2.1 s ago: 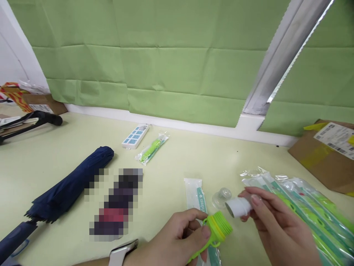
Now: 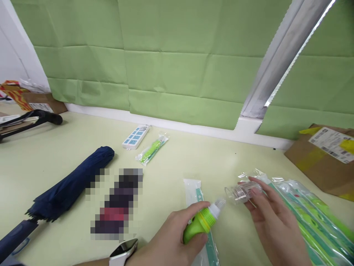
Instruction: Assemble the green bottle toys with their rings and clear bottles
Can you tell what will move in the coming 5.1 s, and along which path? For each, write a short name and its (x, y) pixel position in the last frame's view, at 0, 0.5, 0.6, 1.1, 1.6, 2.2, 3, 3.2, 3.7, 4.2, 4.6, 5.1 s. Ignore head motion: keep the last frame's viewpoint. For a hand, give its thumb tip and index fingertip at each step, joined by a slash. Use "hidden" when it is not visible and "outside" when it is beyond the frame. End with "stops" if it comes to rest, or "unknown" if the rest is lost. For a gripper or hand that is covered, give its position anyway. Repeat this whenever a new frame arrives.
green bottle toy handle with yellow ring: (196, 227) (197, 228) (197, 227) (197, 232) (196, 226) (195, 225) (205, 233) (199, 235) (207, 237) (202, 244) (208, 242) (204, 249)
small white bottle insert: (217, 208) (219, 210) (218, 209) (220, 217) (219, 214) (218, 211) (221, 228) (224, 224) (224, 232) hidden hidden hidden
clear plastic bottle cover: (242, 193) (225, 204) (223, 206) (224, 214) (220, 213) (219, 211) (223, 227) (227, 223) (224, 232) (227, 238) (223, 238) (226, 244)
left hand: (203, 239)/(206, 205) (202, 240)/(201, 204) (202, 240)/(203, 205) (203, 244)/(204, 212) (202, 237)/(207, 212) (202, 235)/(203, 209) (194, 240)/(206, 217) (214, 258)/(211, 247) (200, 250)/(205, 219) (216, 265)/(199, 260) (200, 254)/(205, 221) outside/(194, 265)
right hand: (253, 187)/(248, 179) (232, 199)/(227, 186) (229, 202)/(224, 189) (221, 209)/(219, 206) (231, 210)/(222, 196) (224, 210)/(217, 195) (220, 206)/(240, 232) (224, 216)/(220, 213) (223, 210)/(238, 231) (226, 219)/(241, 242) (222, 216)/(238, 236) (228, 221)/(247, 250)

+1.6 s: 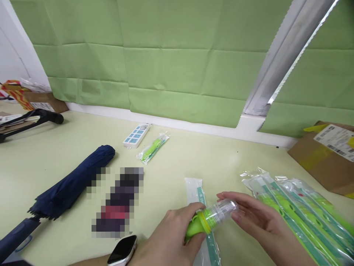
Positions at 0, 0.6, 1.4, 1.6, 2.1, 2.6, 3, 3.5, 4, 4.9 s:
green bottle toy handle with yellow ring: (197, 225) (196, 224) (206, 231) (200, 234) (208, 236) (203, 243) (209, 241) (205, 249) (201, 240) (203, 244)
small white bottle insert: (221, 213) (220, 211) (222, 227) (226, 223) (226, 232) hidden hidden hidden hidden hidden
clear plastic bottle cover: (222, 212) (221, 211) (225, 227) (229, 222) (226, 232) (229, 238) (225, 237) (229, 244) (224, 236) (225, 238)
left hand: (203, 236)/(208, 211) (203, 235)/(205, 208) (195, 239)/(208, 216) (216, 258)/(212, 247) (201, 249)/(207, 218) (218, 265)/(200, 260) (201, 253)/(206, 220) outside/(195, 265) (209, 258)/(203, 252) (210, 265)/(205, 249)
right hand: (233, 209)/(224, 195) (226, 210)/(219, 194) (222, 205)/(243, 232) (226, 215)/(222, 212) (225, 209)/(240, 230) (228, 218)/(243, 242) (223, 215)/(240, 235) (230, 221)/(250, 250) (222, 216)/(233, 239) (225, 217)/(242, 241)

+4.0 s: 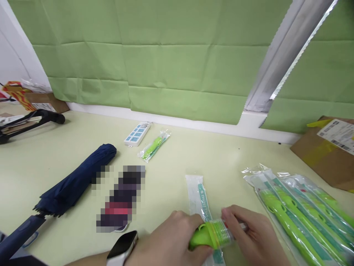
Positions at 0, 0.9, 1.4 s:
green bottle toy handle with yellow ring: (203, 236) (206, 239) (200, 225)
clear plastic bottle cover: (226, 231) (227, 234) (229, 208)
left hand: (211, 253)/(205, 248) (213, 260)/(207, 244) (214, 238)/(207, 233)
right hand: (225, 212)/(236, 235) (227, 213)/(244, 237) (224, 206)/(222, 199)

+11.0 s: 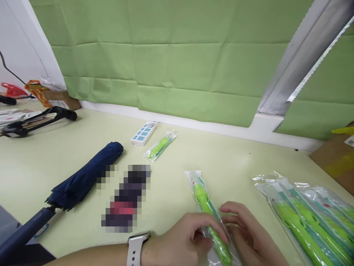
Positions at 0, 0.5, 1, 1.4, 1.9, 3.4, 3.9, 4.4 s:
green bottle toy handle with yellow ring: (211, 222) (217, 232) (236, 240) (273, 223) hidden (289, 237) stops
clear plastic bottle cover: (197, 183) (207, 200) (220, 198) (251, 192) (260, 195) stops
clear and teal plastic wrapper: (211, 219) (229, 231) (258, 244) (286, 228) (271, 202) stops
green bottle toy with clear cover: (160, 146) (160, 146) (160, 146) (160, 146) (160, 146) (204, 218) (202, 210) (192, 198)
clear and teal plastic wrapper: (161, 147) (161, 147) (161, 147) (161, 147) (161, 147) (206, 218) (202, 208) (191, 198)

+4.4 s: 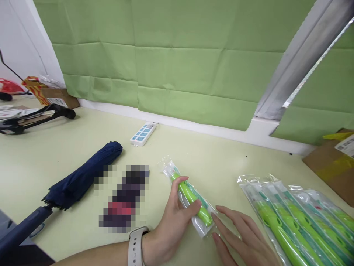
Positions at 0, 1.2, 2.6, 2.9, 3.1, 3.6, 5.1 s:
green bottle toy with clear cover: (190, 199) (209, 199) hidden (242, 227) (235, 201) (199, 213) (217, 236)
clear and teal plastic wrapper: (190, 198) (200, 199) (201, 210) (206, 203) stops
left hand: (200, 200)/(186, 179) (192, 187)/(184, 175) (190, 193)/(186, 173) (187, 189)/(184, 165) (206, 217)/(203, 183) (207, 197)/(213, 215) (209, 232)/(214, 218)

